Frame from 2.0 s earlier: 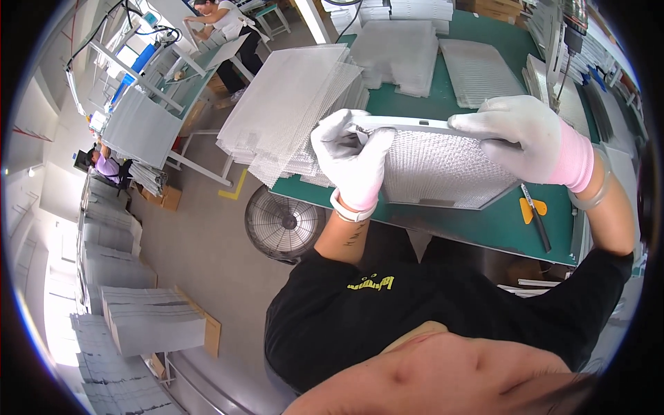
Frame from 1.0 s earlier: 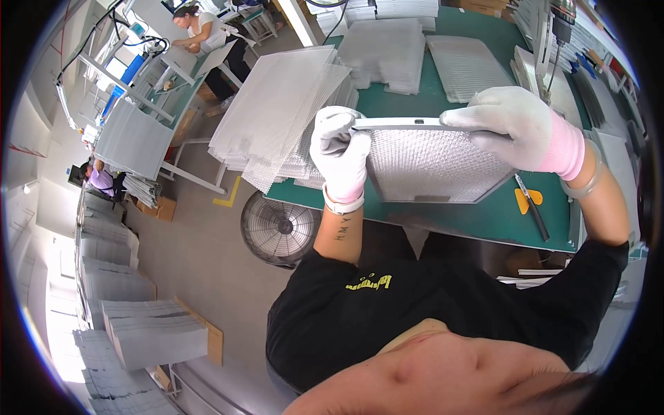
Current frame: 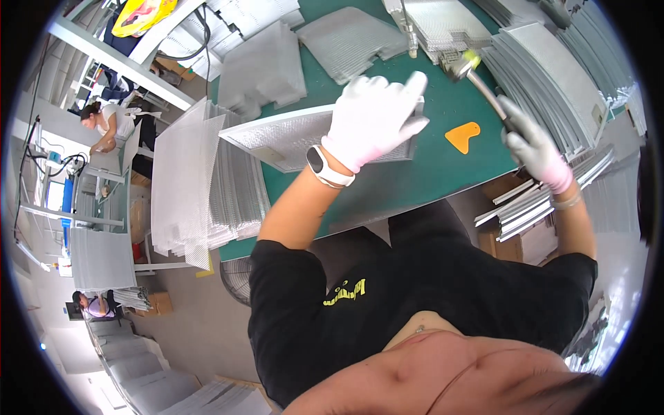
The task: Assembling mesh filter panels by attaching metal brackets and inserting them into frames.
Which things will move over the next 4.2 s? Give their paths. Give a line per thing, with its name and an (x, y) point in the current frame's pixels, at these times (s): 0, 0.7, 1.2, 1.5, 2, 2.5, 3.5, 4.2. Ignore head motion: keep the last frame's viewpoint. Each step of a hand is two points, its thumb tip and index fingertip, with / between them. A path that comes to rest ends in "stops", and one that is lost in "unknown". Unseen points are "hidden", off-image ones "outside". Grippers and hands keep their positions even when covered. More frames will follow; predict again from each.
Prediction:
framed metal mesh filter panel: (306, 140) (313, 136) (311, 137) (309, 138) (307, 140) (302, 146) (298, 139) (371, 194)
mallet with black handle: (496, 106) (482, 107) (466, 134) stops
power drill with gray guide jig: (403, 19) (403, 19) (406, 13) (358, 6) (366, 23) (358, 35) (372, 41) (401, 58)
left hand: (417, 122)/(419, 95) (417, 103)/(404, 94) (418, 104)/(406, 103) (413, 99)/(404, 102) (415, 98)/(413, 90) (418, 101)/(416, 95) (411, 114)/(409, 109) (323, 180)/(305, 166)
right hand: (507, 136)/(499, 101) (508, 136)/(491, 98) (425, 1)/outside unknown

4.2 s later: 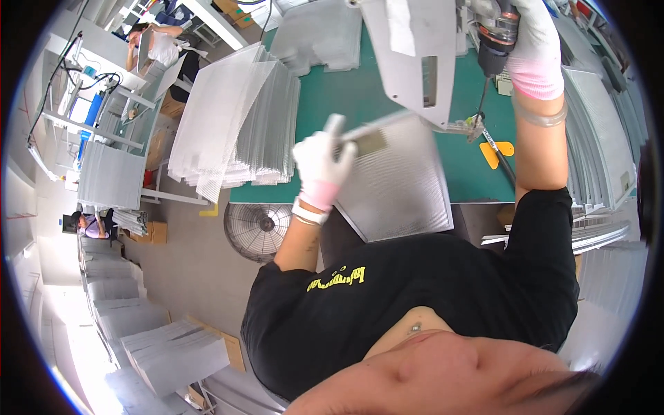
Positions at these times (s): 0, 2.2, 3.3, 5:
framed metal mesh filter panel: (394, 178) (435, 186) (597, 119) (597, 119)
power drill with gray guide jig: (462, 52) hidden (510, 17) (510, 17)
notched metal mesh sheet: (223, 122) (223, 122) (207, 108) (367, 129)
left hand: (353, 148)/(340, 130) (403, 171)/(393, 148) (233, 192)/(240, 171) (317, 157)/(312, 139)
right hand: outside (473, 121)/(446, 28) (590, 160)/(598, 146) (424, 125)/(421, 104)

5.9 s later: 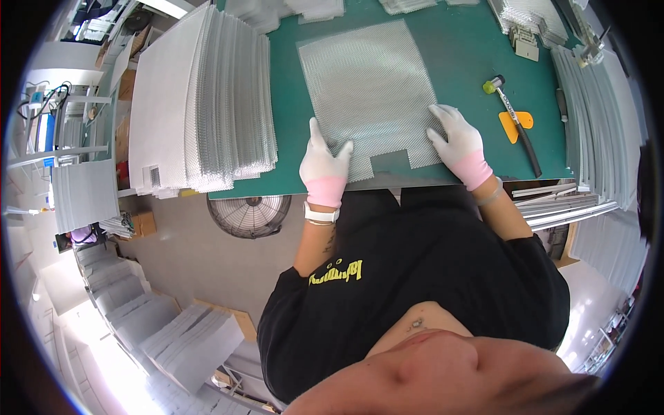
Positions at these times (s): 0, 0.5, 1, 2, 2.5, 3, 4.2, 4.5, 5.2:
notched metal mesh sheet: hidden outside outside (364, 77) (371, 101) (371, 97) (369, 110) hidden hidden
notched metal mesh sheet: hidden hidden hidden hidden hidden hidden (342, 33) (368, 97) (371, 100)
left hand: (351, 143)/(309, 118) (341, 142)/(309, 115) (336, 148)/(307, 119) (344, 150)/(299, 125) (351, 149)/(322, 121) (350, 149)/(322, 121) (285, 172)/(270, 127) (343, 150)/(290, 125) (349, 144)/(313, 115)
right hand: (432, 130)/(433, 106) (437, 105)/(437, 87) outside (441, 124)/(453, 74) (426, 130)/(435, 92) (426, 128)/(432, 98) (439, 44)/outside (449, 145)/(452, 109) (437, 144)/(440, 116)

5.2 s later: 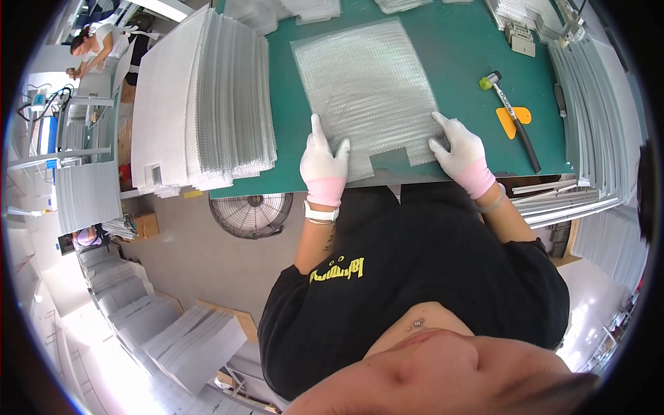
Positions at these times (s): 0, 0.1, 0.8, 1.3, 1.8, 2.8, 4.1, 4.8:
notched metal mesh sheet: hidden hidden hidden outside outside (365, 73) (378, 111) (378, 114)
gray-green latch bracket: hidden hidden hidden hidden hidden (528, 46) (521, 41) (410, 202)
left hand: (347, 143)/(312, 115) (346, 143)/(313, 115) (344, 140)/(326, 112) (334, 158)/(310, 129) (341, 160)/(318, 131) (350, 142)/(309, 113) (361, 165)/(345, 129) (370, 183)/(381, 183)
right hand: (435, 141)/(436, 113) (434, 141)/(435, 113) outside/(511, 1) outside outside (446, 138)/(456, 89) (520, 51)/(521, 33) (417, 193)/(406, 187)

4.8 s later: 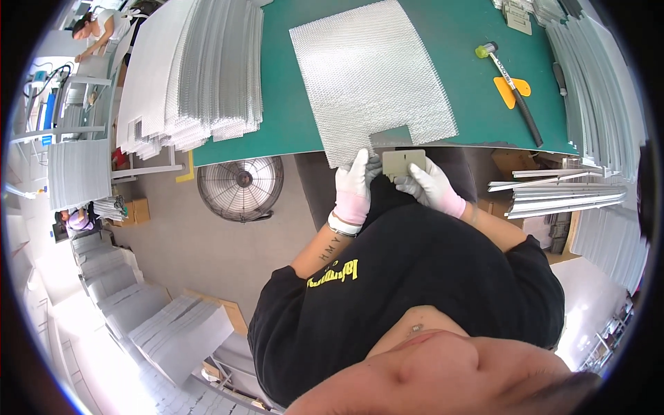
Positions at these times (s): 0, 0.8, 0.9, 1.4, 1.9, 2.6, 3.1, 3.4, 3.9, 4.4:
notched metal mesh sheet: (370, 81) (373, 94) (372, 94) (376, 92) (395, 110) (387, 62) stops
gray-green latch bracket: (403, 163) (397, 171) (397, 168) (402, 164) (448, 163) (401, 108) stops
long aluminum frame strip: hidden hidden hidden hidden hidden hidden (560, 191) (559, 179) (507, 169) (412, 152)
left hand: (361, 152)/(373, 153) (386, 169)/(397, 173) (385, 168)/(397, 168) (396, 125)/(397, 91) (427, 157)/(437, 128) (362, 135)/(366, 101) (263, 387)/(251, 402) (247, 348)/(229, 349) (462, 170)/(472, 157) (351, 213)/(359, 150)
right hand: (411, 163)/(399, 159) (425, 149)/(413, 156) (424, 150)/(414, 159) (410, 158)/(395, 166) (445, 150)/(436, 151) (442, 178)/(442, 167) (492, 192)/(490, 186) (493, 186)/(490, 182) (422, 205)/(411, 194) (541, 173)/(531, 166)

